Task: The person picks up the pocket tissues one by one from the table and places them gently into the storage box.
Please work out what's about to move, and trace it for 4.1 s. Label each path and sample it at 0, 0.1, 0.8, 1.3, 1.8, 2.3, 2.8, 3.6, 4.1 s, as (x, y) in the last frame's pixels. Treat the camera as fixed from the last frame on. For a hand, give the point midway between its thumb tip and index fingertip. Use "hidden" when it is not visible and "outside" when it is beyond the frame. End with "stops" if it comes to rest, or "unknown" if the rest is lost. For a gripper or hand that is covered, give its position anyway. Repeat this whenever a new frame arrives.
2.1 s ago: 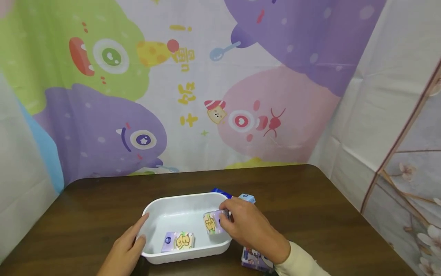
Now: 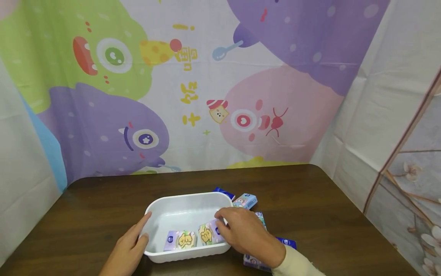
right hand: (214, 215) (214, 216) (211, 218) (212, 220) (212, 224) (218, 213) (233, 198) (243, 198) (244, 203)

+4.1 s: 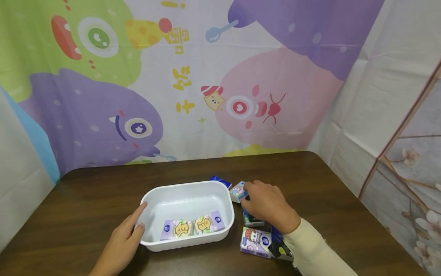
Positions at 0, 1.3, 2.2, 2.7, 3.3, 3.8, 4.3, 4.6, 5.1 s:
light blue cartoon tissue pack: (240, 192) (240, 192) (240, 193) (241, 194) (241, 195) (241, 196) (242, 197) (244, 198) (246, 200)

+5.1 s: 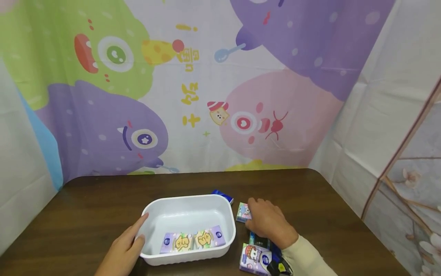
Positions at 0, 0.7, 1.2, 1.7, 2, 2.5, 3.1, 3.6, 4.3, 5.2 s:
light blue cartoon tissue pack: (247, 213) (248, 213) (246, 209) (244, 205) (244, 205) (243, 203) (237, 199) (230, 196) (219, 198) (208, 210)
right hand: (246, 213) (247, 211) (246, 208) (246, 206) (244, 206) (243, 203) (237, 198) (230, 195) (219, 197) (210, 209)

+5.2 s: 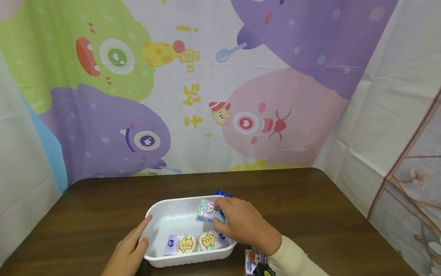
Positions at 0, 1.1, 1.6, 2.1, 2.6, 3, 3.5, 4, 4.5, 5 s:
light blue cartoon tissue pack: (212, 212) (213, 214) (214, 215) (214, 217) stops

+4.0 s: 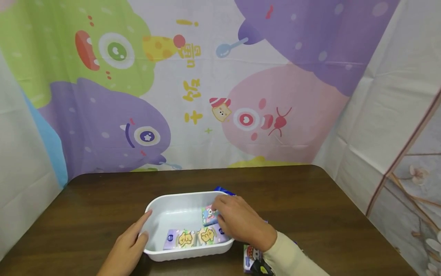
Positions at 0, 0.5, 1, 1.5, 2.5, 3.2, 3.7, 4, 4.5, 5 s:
right hand: (213, 208) (213, 208) (215, 205) (217, 203) (220, 201) (221, 201) (223, 201) (227, 203) (241, 210) (243, 213)

